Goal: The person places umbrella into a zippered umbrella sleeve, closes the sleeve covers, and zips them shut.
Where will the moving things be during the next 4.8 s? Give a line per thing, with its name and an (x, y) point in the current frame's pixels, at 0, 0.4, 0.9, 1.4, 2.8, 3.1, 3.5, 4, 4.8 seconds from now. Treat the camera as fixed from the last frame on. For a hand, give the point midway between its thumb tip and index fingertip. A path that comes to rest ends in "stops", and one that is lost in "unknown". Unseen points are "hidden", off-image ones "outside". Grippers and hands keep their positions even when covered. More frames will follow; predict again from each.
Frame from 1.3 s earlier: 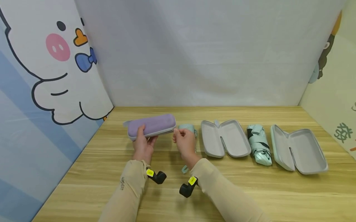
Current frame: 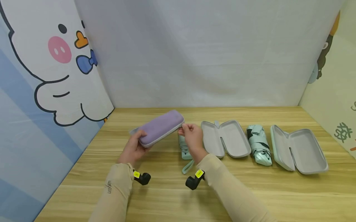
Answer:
purple zippered umbrella case: (160, 128) (164, 137) (162, 141) (162, 140) (161, 134) (160, 133) (159, 132) (158, 131) (154, 133)
left hand: (147, 130) (156, 143) (161, 138) (162, 137) (160, 132) (159, 132) (157, 131) (156, 129) (150, 130)
right hand: (180, 125) (180, 125) (177, 127) (175, 129) (172, 132) (172, 132) stops

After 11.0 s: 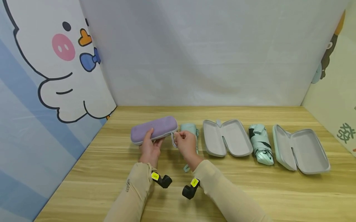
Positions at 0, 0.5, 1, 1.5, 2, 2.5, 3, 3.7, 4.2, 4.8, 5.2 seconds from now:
purple zippered umbrella case: (154, 130) (153, 129) (156, 135) (156, 140) stops
plain mint folded umbrella: (190, 138) (190, 138) (190, 138) (190, 138) (190, 138) (190, 138) (190, 140) (191, 139) (191, 137) (199, 128) (207, 128)
left hand: (150, 130) (148, 129) (150, 128) (151, 134) (159, 129) (184, 135) (187, 140) (187, 139) (189, 137) (196, 129) (204, 129)
right hand: (173, 133) (170, 137) (180, 139) (183, 142) (194, 135) (219, 130) (240, 132) (240, 137) stops

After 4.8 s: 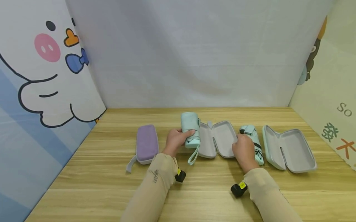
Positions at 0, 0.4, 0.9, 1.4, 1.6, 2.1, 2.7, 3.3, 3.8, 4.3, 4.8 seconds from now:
plain mint folded umbrella: (191, 129) (199, 129) (201, 137) (203, 139) (202, 140) (202, 140) (202, 140) (202, 140) (202, 140) hidden hidden
pale green zippered umbrella case: (215, 140) (216, 140) (216, 140) (216, 140) (216, 140) (216, 140) (216, 140) (214, 138) (208, 138) (204, 140) (203, 139)
left hand: (188, 130) (196, 131) (197, 137) (198, 140) (199, 140) (195, 142) (191, 147) (192, 147) (190, 145) (191, 147) (191, 143)
right hand: (231, 138) (231, 138) (231, 138) (231, 139) (231, 139) (232, 139) (232, 138) (227, 132) (215, 135) (207, 138) (203, 139)

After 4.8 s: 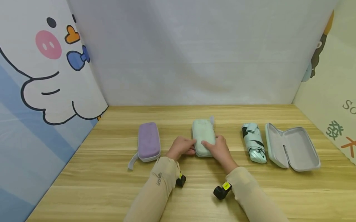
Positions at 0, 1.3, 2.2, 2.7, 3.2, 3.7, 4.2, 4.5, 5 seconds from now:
pale green zippered umbrella case: (205, 138) (204, 136) (205, 136) (206, 137) (204, 135) (202, 133) (200, 131) stops
left hand: (193, 141) (197, 135) (199, 135) (199, 136) (198, 134) (195, 132) (193, 130) stops
right hand: (205, 137) (212, 133) (211, 129) (213, 130) (212, 131) (211, 133) (210, 134) (210, 136) (210, 138)

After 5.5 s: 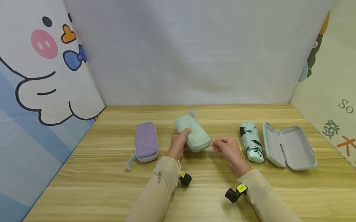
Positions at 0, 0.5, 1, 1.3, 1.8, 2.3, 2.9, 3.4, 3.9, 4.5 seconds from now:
left hand: (187, 131) (186, 128) (184, 128) (184, 128) (183, 128) (182, 129) (182, 128) (180, 128) stops

